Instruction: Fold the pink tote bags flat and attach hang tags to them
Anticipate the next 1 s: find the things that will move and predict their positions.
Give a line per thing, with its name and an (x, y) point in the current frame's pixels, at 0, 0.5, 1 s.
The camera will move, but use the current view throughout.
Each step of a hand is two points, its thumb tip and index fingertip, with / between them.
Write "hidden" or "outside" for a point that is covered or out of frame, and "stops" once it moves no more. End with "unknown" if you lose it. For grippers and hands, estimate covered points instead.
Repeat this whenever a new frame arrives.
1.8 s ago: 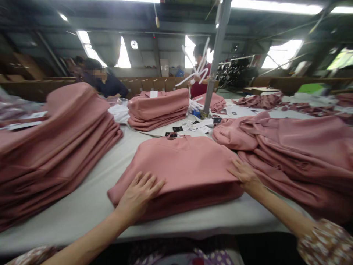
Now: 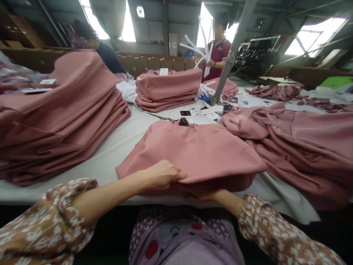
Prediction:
pink tote bag: (190, 155) (183, 156) (178, 157)
left hand: (174, 180)/(184, 180) (171, 186)/(184, 183) (170, 195)/(180, 181)
right hand: (187, 202)/(177, 185) (205, 189)/(202, 187) (238, 167)/(236, 155)

